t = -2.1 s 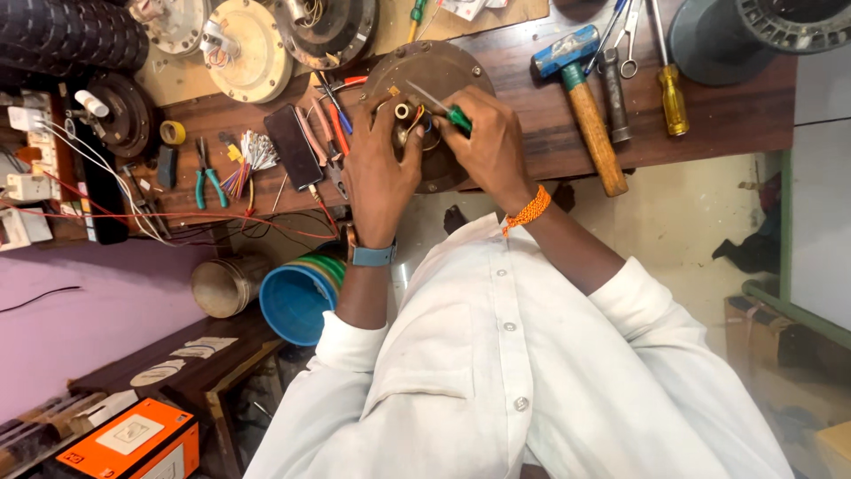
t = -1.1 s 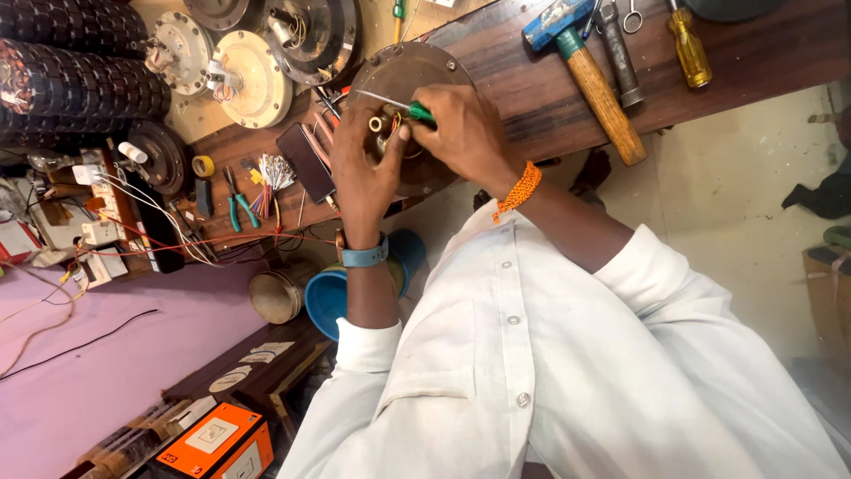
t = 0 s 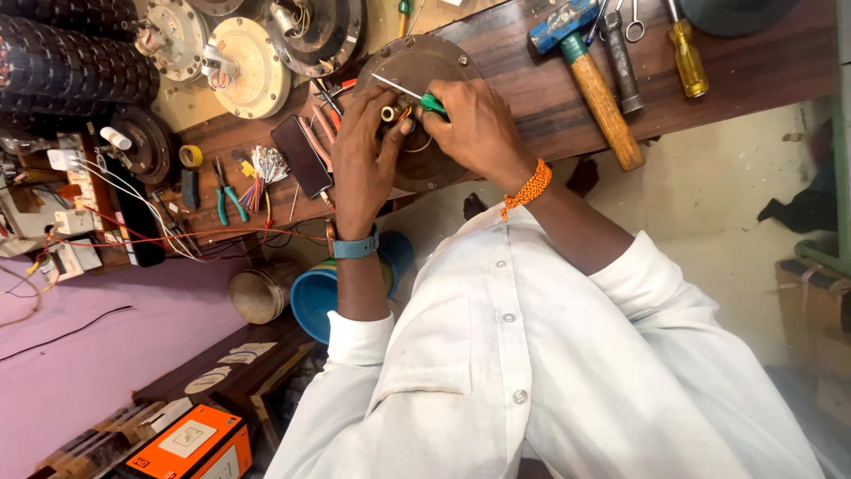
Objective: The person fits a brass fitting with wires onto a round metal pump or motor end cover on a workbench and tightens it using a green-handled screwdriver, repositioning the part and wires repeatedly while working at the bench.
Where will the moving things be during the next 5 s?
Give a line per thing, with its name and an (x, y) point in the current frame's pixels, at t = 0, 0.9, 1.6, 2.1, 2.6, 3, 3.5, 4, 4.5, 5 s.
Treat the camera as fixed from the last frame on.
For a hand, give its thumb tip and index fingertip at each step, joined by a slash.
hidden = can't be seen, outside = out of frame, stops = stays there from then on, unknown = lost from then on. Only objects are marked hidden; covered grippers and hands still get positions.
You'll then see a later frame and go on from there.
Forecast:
green-handled screwdriver: (424, 100) (441, 90) (481, 83) (488, 119) (485, 115) (484, 113) (482, 119) (477, 110) (488, 115) (452, 104)
left hand: (408, 122)/(393, 92) (436, 134)/(400, 95) (413, 125)/(412, 93) (412, 126)/(415, 94) (411, 128)/(413, 99) (413, 126)/(414, 94) (412, 127)/(414, 96) (413, 126)/(414, 94) (413, 126)/(415, 95) (420, 115)/(402, 88)
right hand: (423, 109)/(442, 113) (429, 102)/(447, 105) (477, 86)/(474, 70) (484, 119)/(483, 122) (480, 106)/(487, 128) (483, 98)/(487, 124) (476, 111)/(499, 132) (462, 113)/(490, 100) (487, 125)/(475, 103) (433, 117)/(443, 108)

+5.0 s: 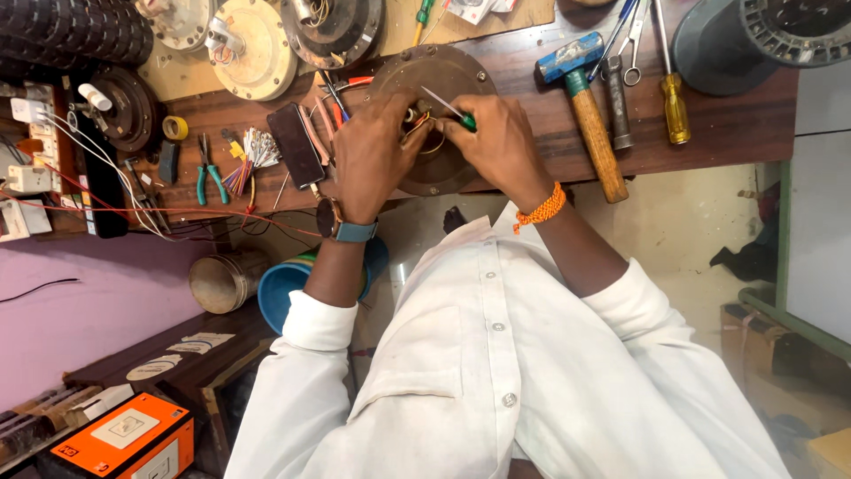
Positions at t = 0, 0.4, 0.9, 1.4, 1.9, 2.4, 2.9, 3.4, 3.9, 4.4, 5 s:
green-handled screwdriver: (461, 117) (459, 108) (567, 86) (555, 101) (514, 96) (486, 116) (482, 124) (481, 123) (483, 110) (485, 108) (490, 105)
left hand: (429, 123)/(416, 94) (422, 140)/(415, 98) (425, 126)/(414, 99) (411, 131)/(422, 100) (410, 133)/(420, 101) (402, 135)/(427, 106) (402, 134)/(426, 109) (405, 136)/(423, 109) (408, 136)/(426, 108) (407, 135)/(417, 47) (413, 129)/(413, 39)
right hand: (441, 126)/(451, 119) (442, 113)/(449, 113) (544, 49)/(548, 55) (529, 103)/(538, 68) (507, 92)/(554, 41) (486, 115)/(520, 105) (480, 130)/(515, 123) (478, 133)/(512, 118) (476, 114)/(502, 90) (479, 114)/(507, 77) (488, 106)/(518, 70)

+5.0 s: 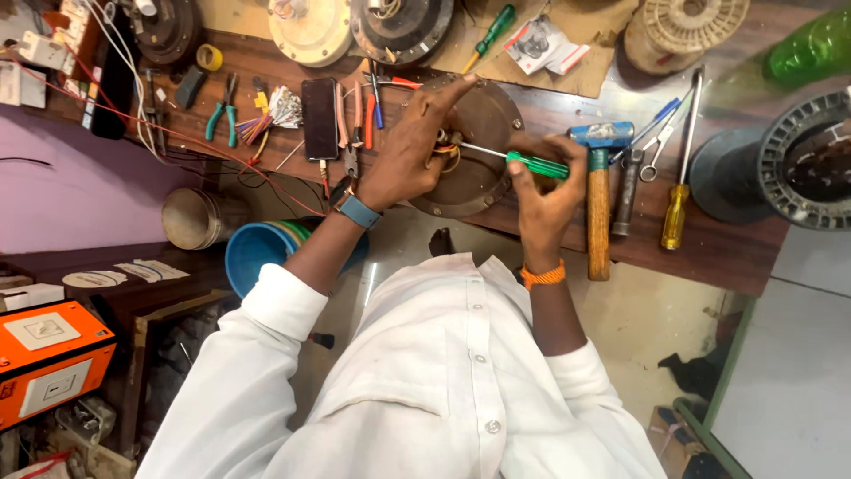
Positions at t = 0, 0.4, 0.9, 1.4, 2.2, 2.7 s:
green-handled screwdriver: (513, 157) (514, 158) (516, 154) (522, 148) (544, 117) hidden
brass fitting with wires: (448, 141) (450, 142) (451, 142) (457, 140) (451, 128) (464, 116)
left hand: (436, 151)/(467, 74) (444, 152)/(471, 77) (447, 149)/(472, 75) (452, 149)/(483, 75) (454, 146)/(451, 81) (486, 168)/(448, 117)
right hand: (511, 157)/(549, 135) (513, 164)/(558, 131) (512, 165)/(552, 137) (515, 158)/(567, 120) (526, 157)/(524, 152) (523, 189)/(518, 185)

